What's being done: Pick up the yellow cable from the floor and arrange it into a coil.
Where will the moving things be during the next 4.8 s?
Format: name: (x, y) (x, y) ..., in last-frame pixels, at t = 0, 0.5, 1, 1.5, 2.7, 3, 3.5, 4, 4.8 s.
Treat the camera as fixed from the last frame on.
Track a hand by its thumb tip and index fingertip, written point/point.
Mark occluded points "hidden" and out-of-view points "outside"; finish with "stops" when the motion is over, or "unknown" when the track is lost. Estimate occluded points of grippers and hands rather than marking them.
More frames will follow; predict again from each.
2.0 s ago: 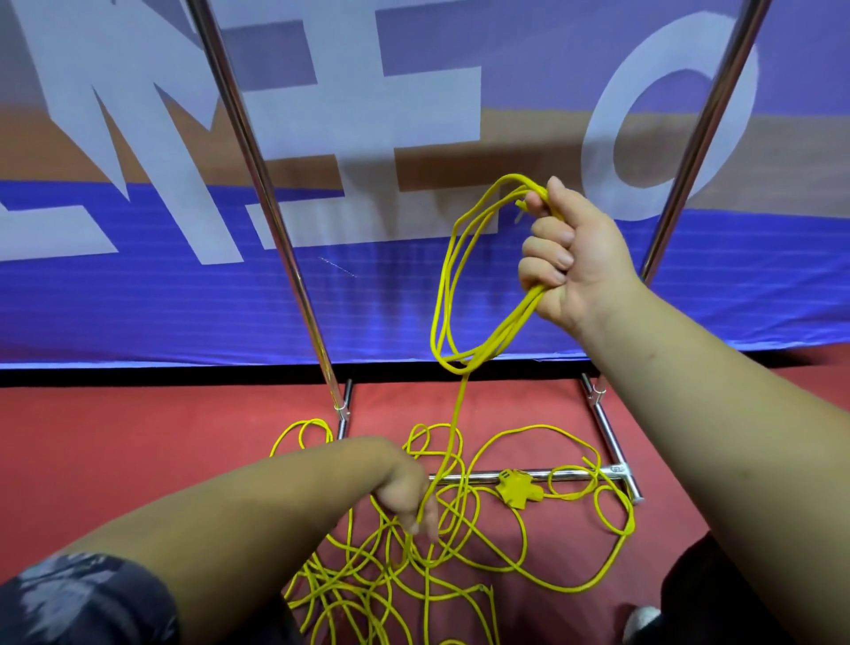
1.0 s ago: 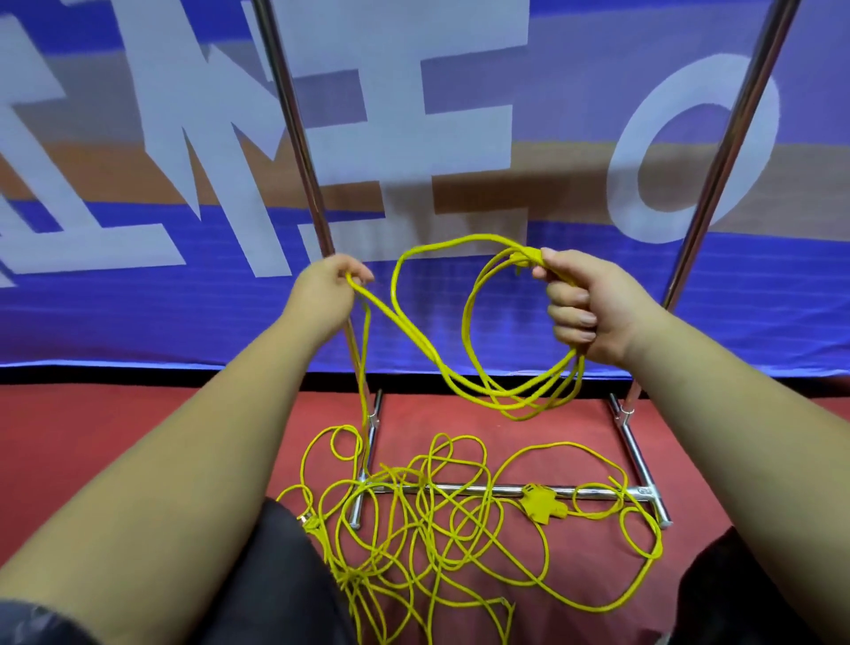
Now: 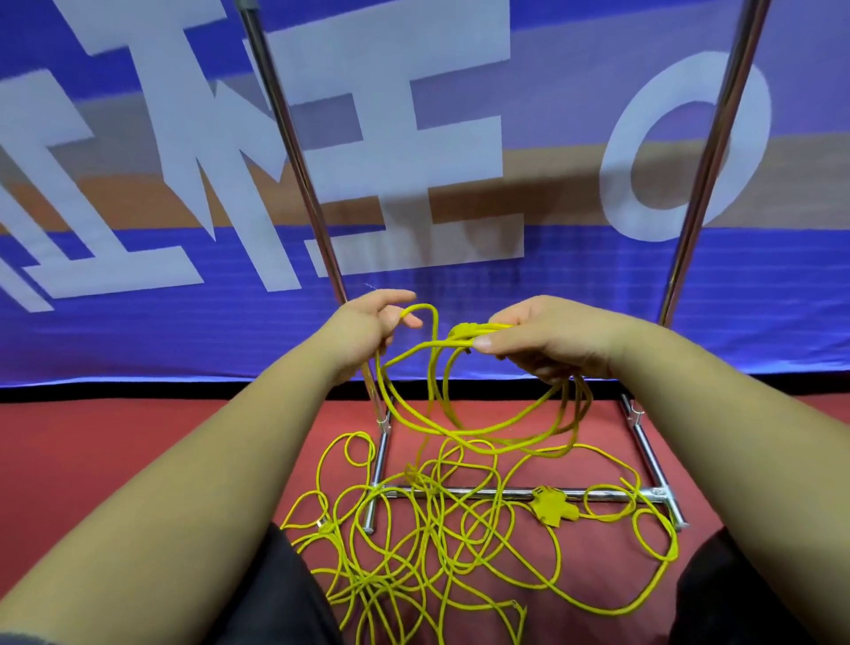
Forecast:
yellow extension cable: (471, 436) (483, 453) (473, 464) (468, 457) (501, 426) (499, 398) (505, 383) (510, 397) (498, 389)
left hand: (390, 315)/(410, 300) (435, 348)/(454, 350) (440, 348)/(459, 331) (461, 364)/(458, 336) (441, 432)/(444, 421) (464, 464)/(484, 432) (441, 474)/(448, 481) (401, 325)/(411, 328) (399, 392)/(419, 401)
right hand: (474, 345)/(504, 356) (460, 357)/(495, 357) (461, 356)/(481, 340) (463, 349)/(483, 357) (502, 296)/(506, 296) (510, 263)/(517, 262) (550, 234)/(548, 243) (542, 247)/(541, 257) (564, 241)/(561, 251)

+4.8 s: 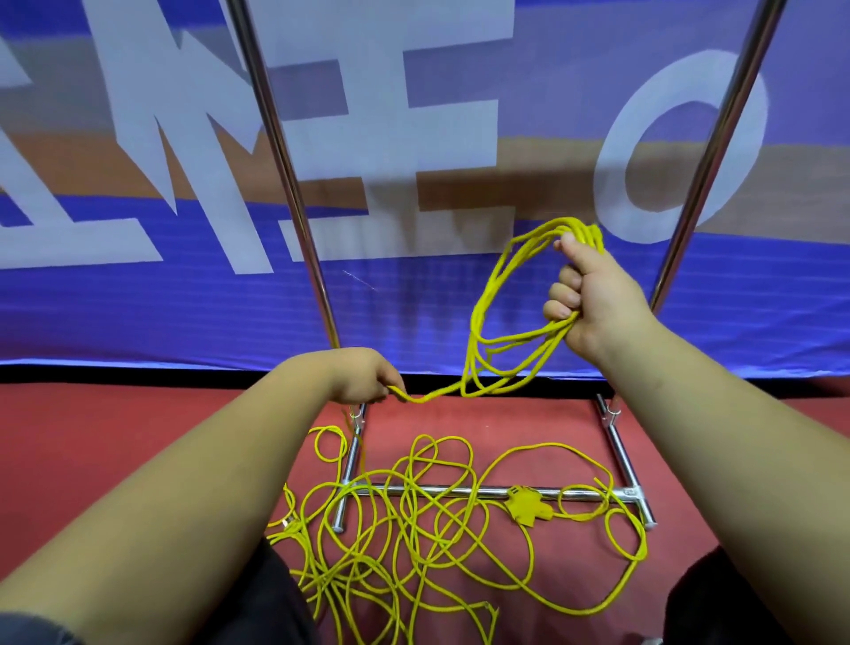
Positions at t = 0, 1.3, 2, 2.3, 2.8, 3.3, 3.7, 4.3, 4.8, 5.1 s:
yellow extension cable: (485, 390) (502, 449) (460, 467) (469, 475) (462, 443) (467, 472) (474, 471) stops
left hand: (378, 389)/(399, 399) (425, 374)/(423, 395) (416, 285)/(437, 302) (409, 377)/(381, 381) (471, 390)/(464, 395) (435, 308)/(440, 313) (418, 324)/(415, 341) (416, 300)/(427, 293) (432, 301)/(439, 290) (424, 334)/(424, 322)
right hand: (564, 237)/(560, 247) (514, 322)/(520, 317) (458, 342)/(453, 350) (457, 335)/(456, 352) (498, 311)/(487, 323) (448, 332)/(444, 343) (452, 302)/(449, 338) (443, 305)/(447, 339) (435, 322)/(442, 345) (455, 337)/(465, 341)

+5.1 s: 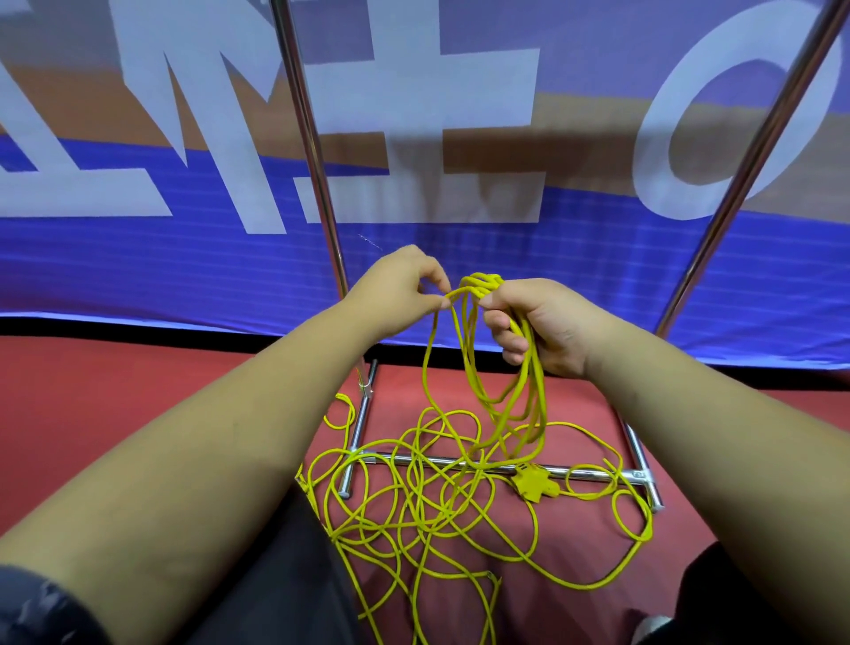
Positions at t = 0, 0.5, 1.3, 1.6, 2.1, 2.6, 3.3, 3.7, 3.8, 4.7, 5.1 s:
yellow extension cable: (498, 446) (499, 441) (498, 415) (497, 399) (507, 396) (550, 407) (565, 387) (589, 403) (587, 396) (572, 395) (535, 431)
left hand: (447, 303)/(447, 291) (468, 277)/(476, 271) (461, 295)/(458, 310) (453, 296)/(449, 311) (453, 287)/(448, 295) (469, 379)/(460, 395) (470, 409)/(439, 428) (479, 276)/(469, 299) (489, 248)/(480, 268) (453, 285)/(476, 284) (479, 322)/(488, 292)
right hand: (483, 306)/(495, 311) (479, 278)/(484, 297) (520, 242)/(536, 277) (525, 248)/(539, 269) (548, 224)/(554, 264) (561, 233)/(565, 261) (622, 207)/(620, 237) (603, 241)/(607, 264) (597, 241)/(603, 264) (593, 267)/(617, 272) (504, 341)/(524, 337)

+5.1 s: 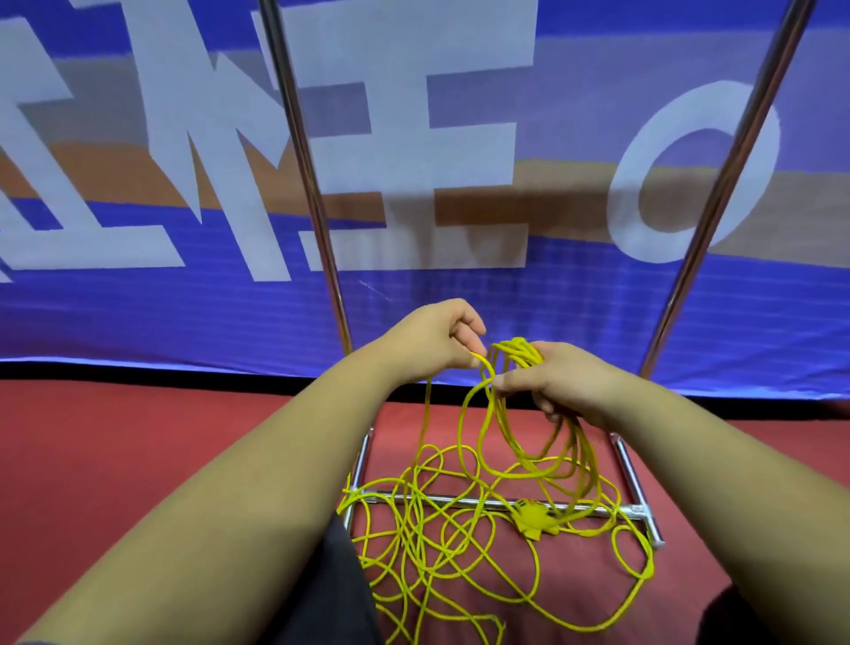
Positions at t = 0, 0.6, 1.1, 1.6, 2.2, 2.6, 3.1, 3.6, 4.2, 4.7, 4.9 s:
yellow extension cable: (525, 468) (523, 444) (575, 431) (570, 449) (554, 479) (545, 468) (533, 454) (557, 468) (525, 473) (514, 469) (517, 462)
left hand: (470, 365)/(477, 337) (445, 401)/(447, 399) (421, 374)/(416, 374) (399, 279)/(404, 278) (467, 316)/(484, 310) (475, 329)/(508, 305) (479, 322)/(492, 316) (493, 345)/(513, 346) (493, 348)/(493, 326) (480, 359)/(475, 342) (495, 343)/(494, 333)
right hand: (492, 383)/(511, 378) (515, 329)/(528, 330) (584, 311)/(593, 311) (572, 369)/(585, 364) (529, 388)/(541, 386) (521, 378)/(539, 375) (520, 403)/(527, 397) (551, 370)/(560, 381) (507, 319)/(508, 356) (507, 348)/(509, 358) (503, 330)/(510, 353)

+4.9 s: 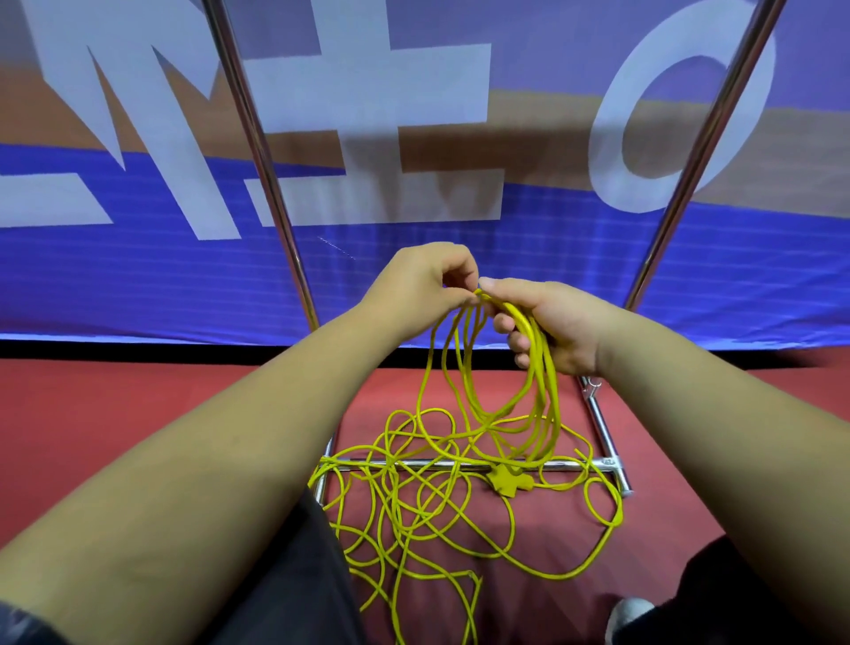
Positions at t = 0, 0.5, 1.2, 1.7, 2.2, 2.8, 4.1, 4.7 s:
yellow extension cable: (494, 428) (489, 431) (483, 425) (487, 438) (510, 404) (532, 378) (486, 426) (509, 434)
left hand: (469, 300)/(468, 289) (471, 334)/(463, 306) (465, 287)/(462, 289) (488, 297)/(460, 310) (436, 317)/(434, 346) (381, 441)/(383, 456) (455, 319)/(464, 321) (378, 329)/(374, 340)
right hand: (478, 285)/(486, 311) (487, 281)/(497, 304) (496, 303)/(505, 306) (500, 306)/(499, 312) (541, 248)/(529, 258) (638, 198)/(627, 205) (471, 320)/(470, 321) (517, 332)/(512, 331)

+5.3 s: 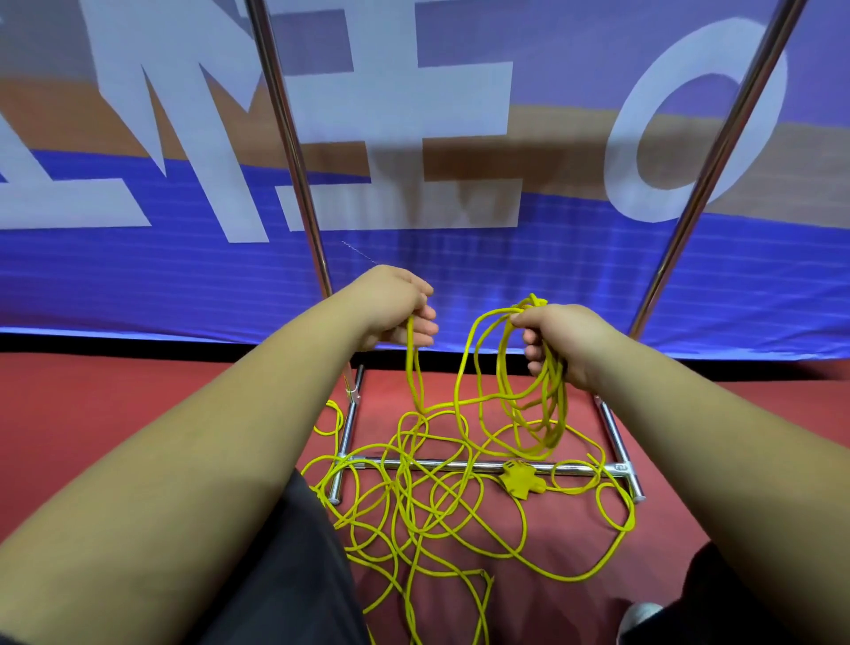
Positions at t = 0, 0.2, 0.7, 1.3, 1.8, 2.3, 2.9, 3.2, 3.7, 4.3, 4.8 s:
yellow extension cable: (515, 426) (507, 428) (523, 443) (537, 422) (536, 423) (536, 420) (535, 407) (520, 392) (534, 388) (472, 404) (499, 395)
left hand: (416, 301)/(426, 297) (433, 309)/(445, 301) (394, 329)/(399, 342) (384, 356)/(373, 368) (396, 346)/(365, 356) (421, 307)/(403, 327) (416, 358)/(435, 361) (434, 358)/(437, 351) (382, 302)/(387, 301) (456, 280)/(441, 265) (412, 395)/(433, 396)
right hand: (513, 320)/(516, 326) (489, 319)/(486, 323) (512, 335)/(516, 336) (544, 306)/(550, 309) (539, 307)/(544, 314) (541, 294)/(551, 301) (553, 274)/(554, 284) (567, 255)/(574, 269) (557, 255)/(568, 270) (454, 329)/(457, 311) (489, 300)/(503, 295)

